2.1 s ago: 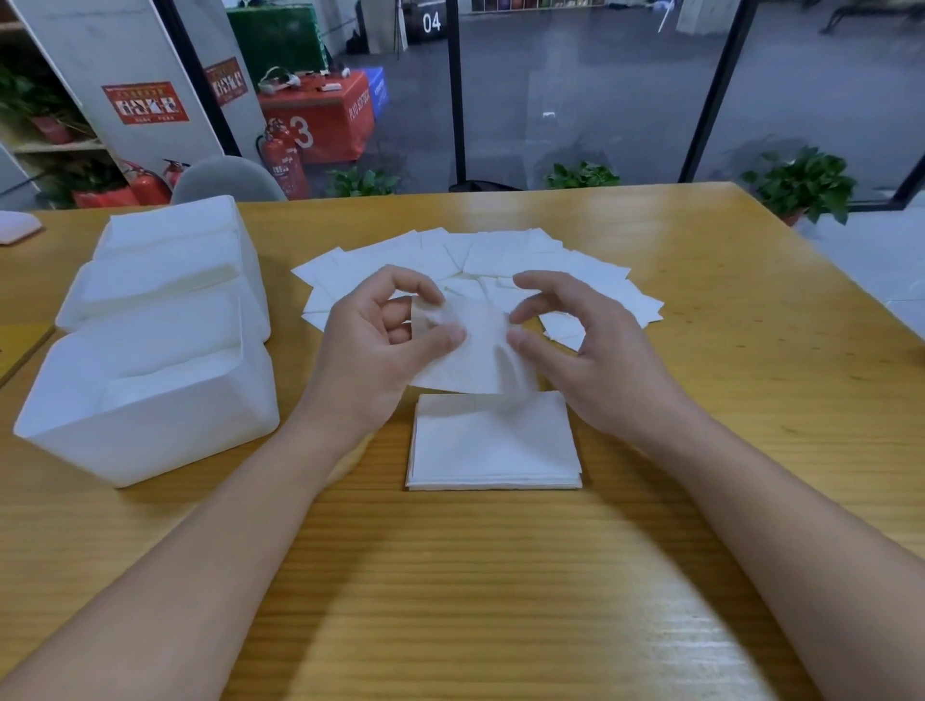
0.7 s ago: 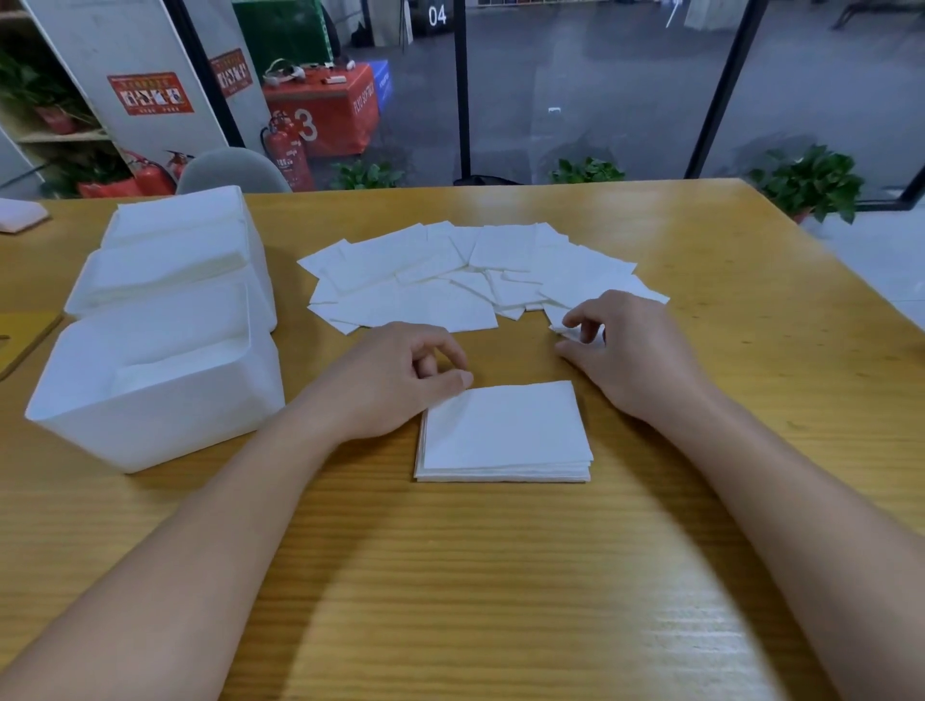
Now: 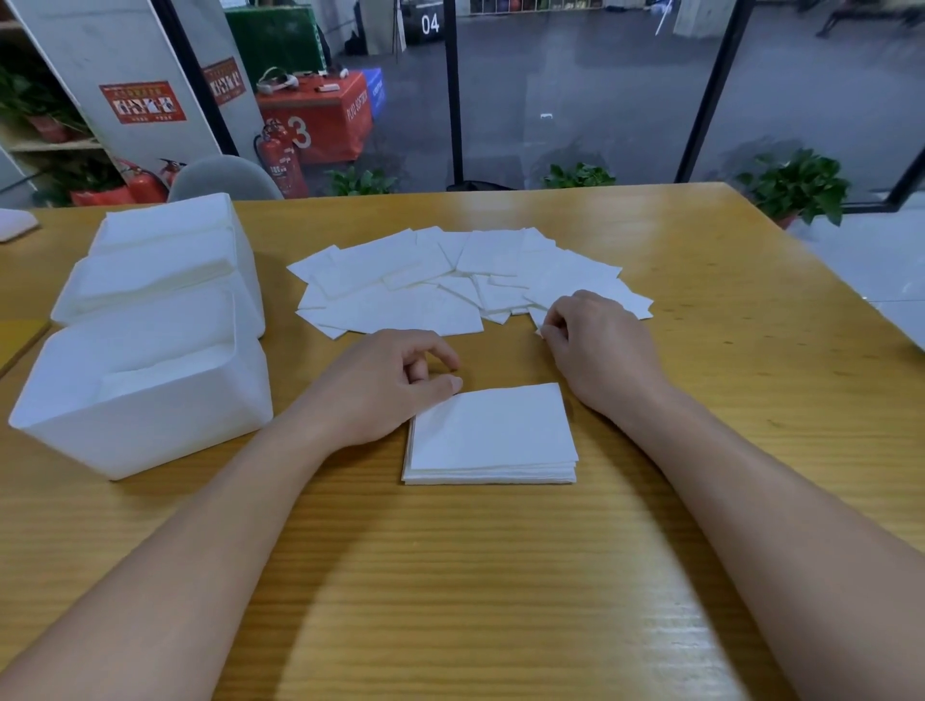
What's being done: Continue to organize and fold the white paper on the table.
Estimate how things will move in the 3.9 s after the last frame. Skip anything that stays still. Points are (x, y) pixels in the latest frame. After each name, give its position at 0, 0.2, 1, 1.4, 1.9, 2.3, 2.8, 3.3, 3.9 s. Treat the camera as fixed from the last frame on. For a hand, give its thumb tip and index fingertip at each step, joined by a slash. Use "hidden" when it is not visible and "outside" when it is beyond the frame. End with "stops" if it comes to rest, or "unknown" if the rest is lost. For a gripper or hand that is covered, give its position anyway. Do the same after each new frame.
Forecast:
white tissue sheet: (556, 318) (554, 317) (528, 334) (529, 332) (536, 330) (493, 342) (483, 354) (492, 406) (495, 430)
white tissue sheet: hidden hidden hidden hidden hidden (571, 315) (571, 315) (571, 315) (545, 329)
left hand: (458, 378)/(458, 371) (459, 378)/(459, 369) (461, 376)/(462, 367) (459, 376)/(461, 367) (458, 356)/(463, 300) (455, 351)/(448, 354) (451, 320)/(455, 323) (446, 365)/(447, 357) (456, 374)/(456, 368)
right hand: (554, 322)/(557, 338) (551, 323)/(553, 340) (508, 357)/(511, 324) (499, 361)/(499, 321) (511, 336)/(505, 311) (502, 363)/(489, 320) (514, 327)/(510, 331) (523, 365)/(533, 363) (526, 376)/(510, 365)

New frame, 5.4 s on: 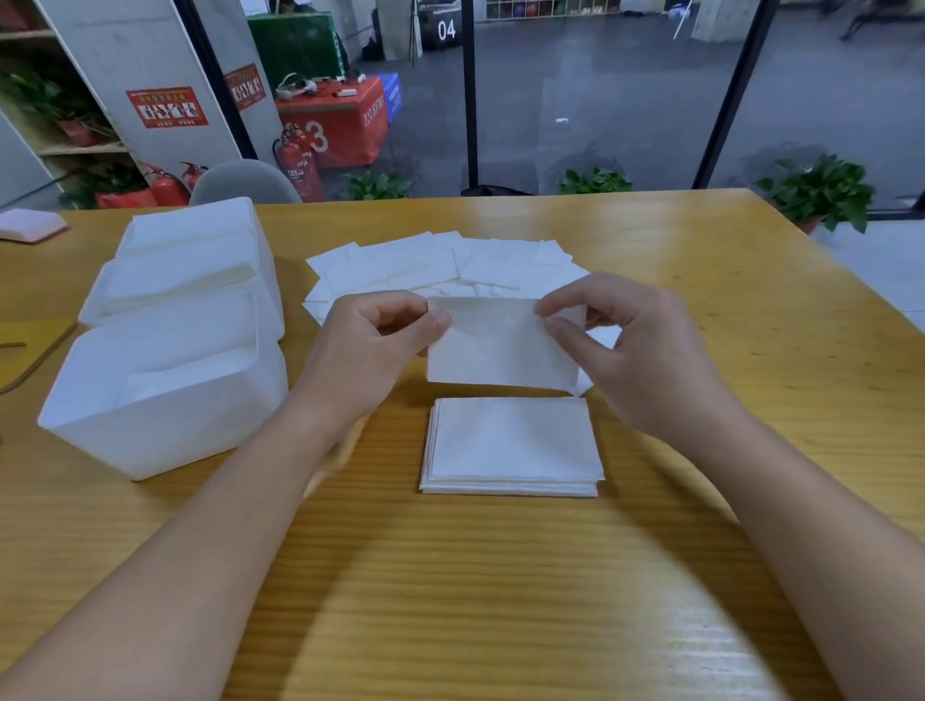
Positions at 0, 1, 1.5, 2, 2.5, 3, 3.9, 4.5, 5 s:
stack of white folded tissues: (510, 457) (510, 457) (510, 457) (510, 457) (510, 457) (510, 457) (514, 372) (507, 355) (496, 356)
white tissue sheet: (504, 344) (515, 439) (515, 439) (515, 439) (515, 439) hidden hidden hidden hidden
white tissue sheet: (596, 347) (566, 347) (542, 362) (504, 349) (508, 384) (513, 431) hidden hidden hidden
left hand: (444, 315)/(437, 341) (454, 355)/(449, 361) (466, 326)/(471, 319) (460, 333)/(469, 305) (455, 346)/(454, 323) (476, 397)/(466, 377) (479, 378)/(467, 343) (480, 376)/(464, 307) (463, 362)/(429, 276)
right hand: (556, 326)/(545, 321) (569, 373)/(552, 382) (519, 376)/(506, 352) (523, 360)/(515, 297) (555, 345)/(554, 338) (546, 392)/(556, 378) (522, 380)/(536, 340) (534, 358)/(542, 286) (528, 354)/(532, 296)

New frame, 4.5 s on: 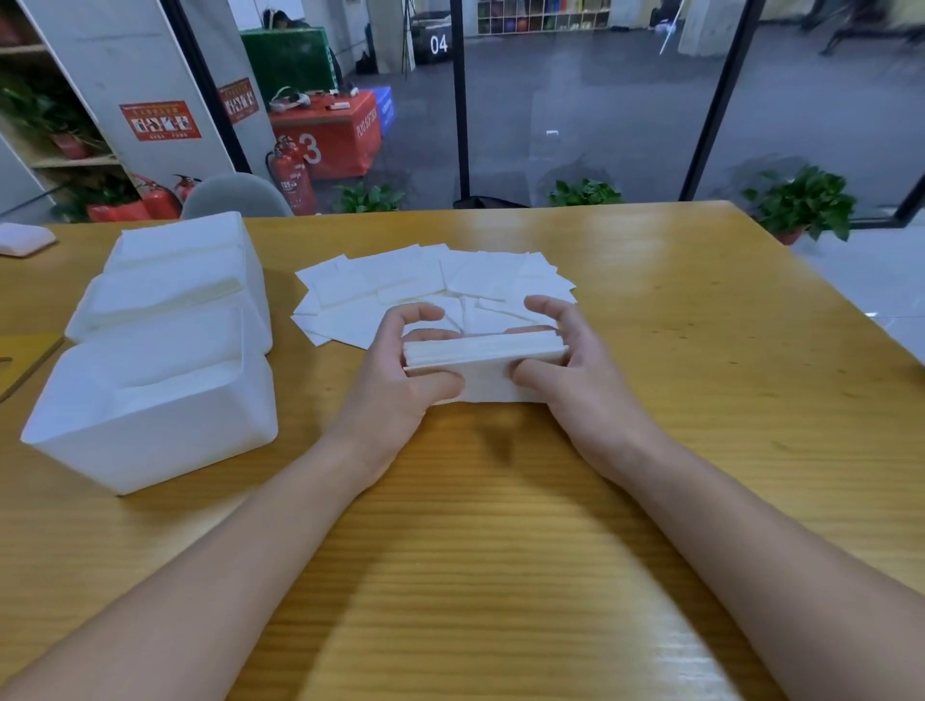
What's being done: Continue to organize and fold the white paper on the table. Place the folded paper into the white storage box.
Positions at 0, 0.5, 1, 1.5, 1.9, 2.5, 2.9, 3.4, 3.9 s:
stack of white folded tissues: (486, 367) (476, 368) (472, 369) (461, 379) (393, 417) (107, 409) (105, 367) (150, 385) (168, 375)
left hand: (463, 387)/(447, 320) (447, 374)/(413, 290) (437, 376)/(413, 290) (434, 378)/(416, 315) (329, 417)/(288, 367) (25, 409)/(38, 403) (32, 361)/(50, 352) (95, 374)/(128, 384) (136, 336)/(139, 359)
right hand: (516, 370)/(523, 299) (510, 365)/(513, 309) (504, 368)/(507, 318) (489, 375)/(492, 351) (453, 408)/(453, 373) (231, 381)/(181, 367) (186, 333)/(170, 321) (195, 357)/(199, 348) (221, 321)/(206, 312)

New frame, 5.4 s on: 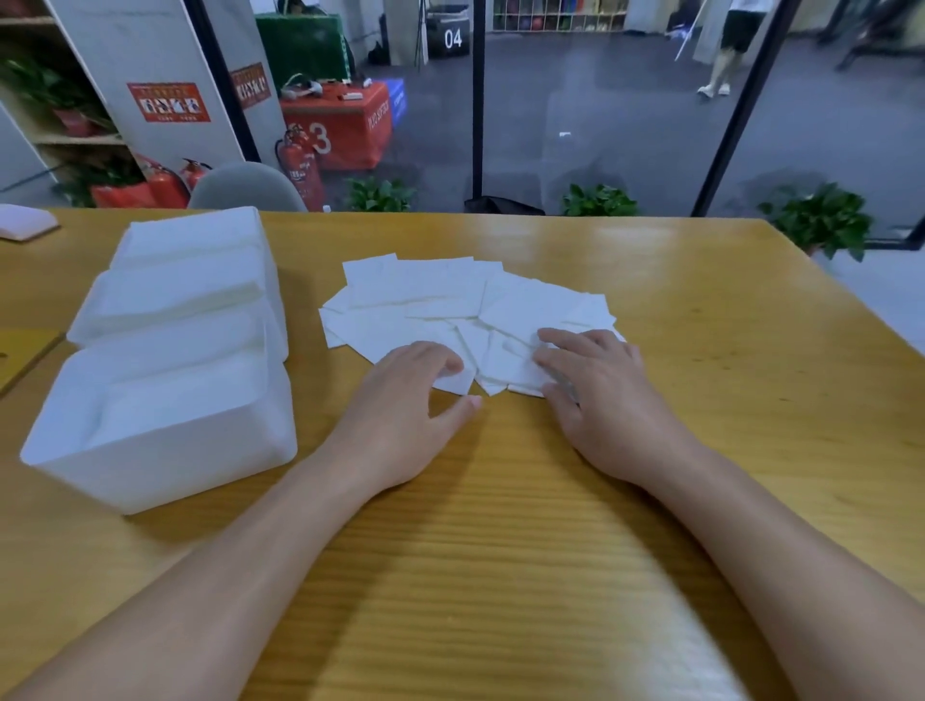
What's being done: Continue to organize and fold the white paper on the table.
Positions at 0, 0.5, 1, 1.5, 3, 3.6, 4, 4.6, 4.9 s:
white tissue sheet: (528, 361) (514, 378) (514, 399) (540, 457) (534, 481) (534, 481) hidden hidden hidden
white tissue sheet: hidden hidden hidden (542, 372) (519, 420) (550, 424) (549, 474) (547, 488) (547, 488)
left hand: (480, 392)/(463, 368) (489, 412)/(497, 366) (472, 371)/(482, 365) (500, 432)/(507, 421) (509, 419)/(519, 415) (487, 382)/(494, 364) (487, 425)/(503, 383) (502, 422)/(509, 395) (505, 424)/(507, 388)
right hand: (551, 386)/(537, 363) (498, 428)/(482, 399) (573, 386)/(572, 393) (568, 418)/(564, 413) (527, 432)/(512, 411) (579, 386)/(579, 365) (567, 430)/(573, 401) (565, 427)/(563, 420) (547, 435)/(540, 402)

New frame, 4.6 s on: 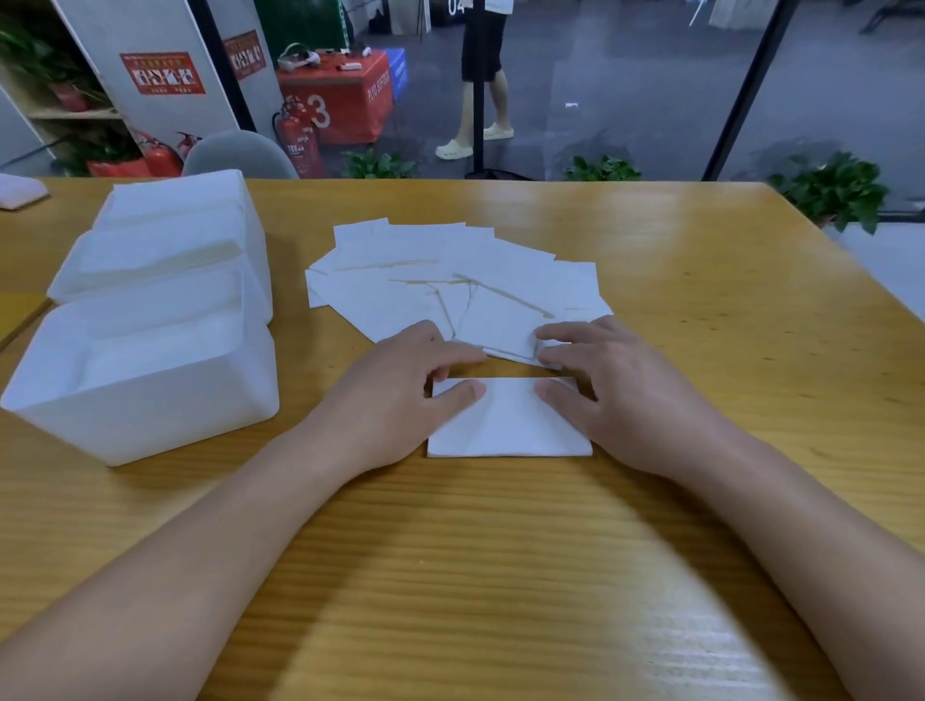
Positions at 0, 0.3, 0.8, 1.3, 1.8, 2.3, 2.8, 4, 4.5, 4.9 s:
white tissue sheet: (506, 327) (503, 325) (501, 327) (479, 350) (489, 352) (506, 371) (508, 418) (507, 427) (507, 427) hidden
white tissue sheet: hidden hidden hidden hidden hidden hidden (522, 305) (505, 349) (506, 366) (508, 417)
left hand: (480, 377)/(488, 352) (482, 379)/(488, 346) (482, 381)/(488, 346) (479, 377)/(480, 328) (453, 328)/(450, 333) (458, 321)/(464, 329) (465, 364)/(465, 362) (464, 350)/(469, 357) (453, 314)/(458, 308) (469, 365)/(471, 341)
right hand: (543, 383)/(543, 377) (525, 390)/(520, 360) (520, 392)/(507, 351) (501, 402)/(492, 364) (537, 361)/(529, 347) (561, 339)/(552, 339) (548, 383)/(550, 372) (530, 378)/(533, 353) (568, 324)/(584, 358) (559, 385)/(552, 375)

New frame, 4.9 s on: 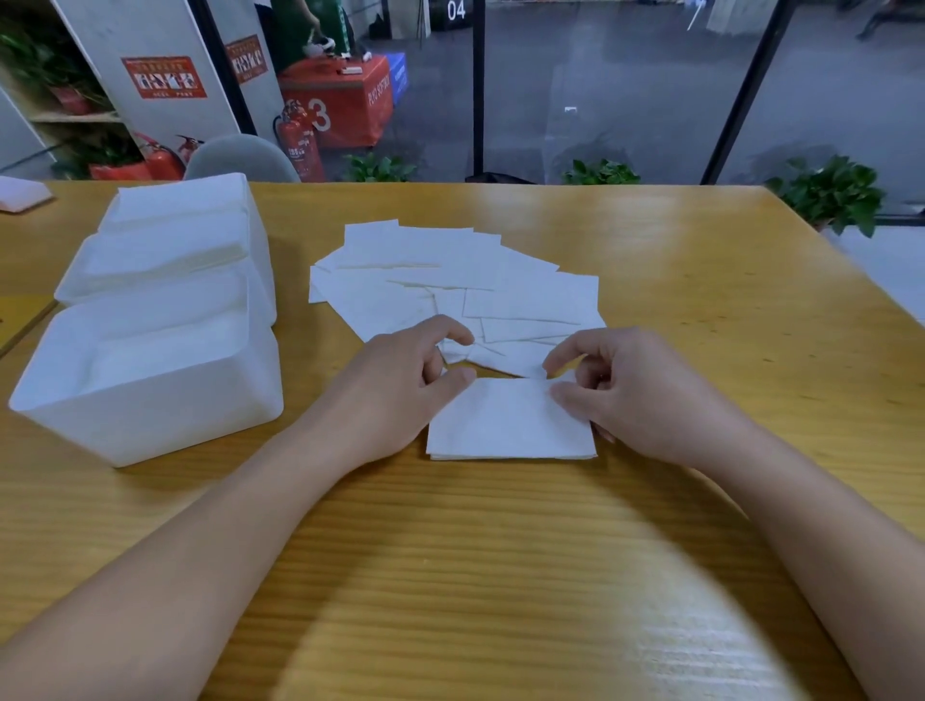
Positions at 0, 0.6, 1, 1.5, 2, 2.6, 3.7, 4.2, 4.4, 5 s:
white tissue sheet: (523, 306) (523, 306) (519, 306) (496, 359) (518, 367) (511, 418) (511, 428) stops
left hand: (472, 366)/(474, 342) (485, 382)/(489, 374) (483, 383)/(486, 377) (459, 352)/(469, 346) (460, 322)/(468, 331) (465, 374)/(465, 350) (482, 393)/(487, 391) (484, 389)/(488, 390) (481, 388)/(484, 386) (455, 340)/(455, 350)
right hand: (561, 386)/(554, 377) (527, 356)/(535, 327) (526, 362)/(532, 326) (539, 377)/(531, 368) (564, 336)/(561, 346) (548, 375)/(547, 353) (526, 382)/(526, 355) (508, 389)/(509, 342) (511, 385)/(510, 341) (531, 387)/(521, 365)

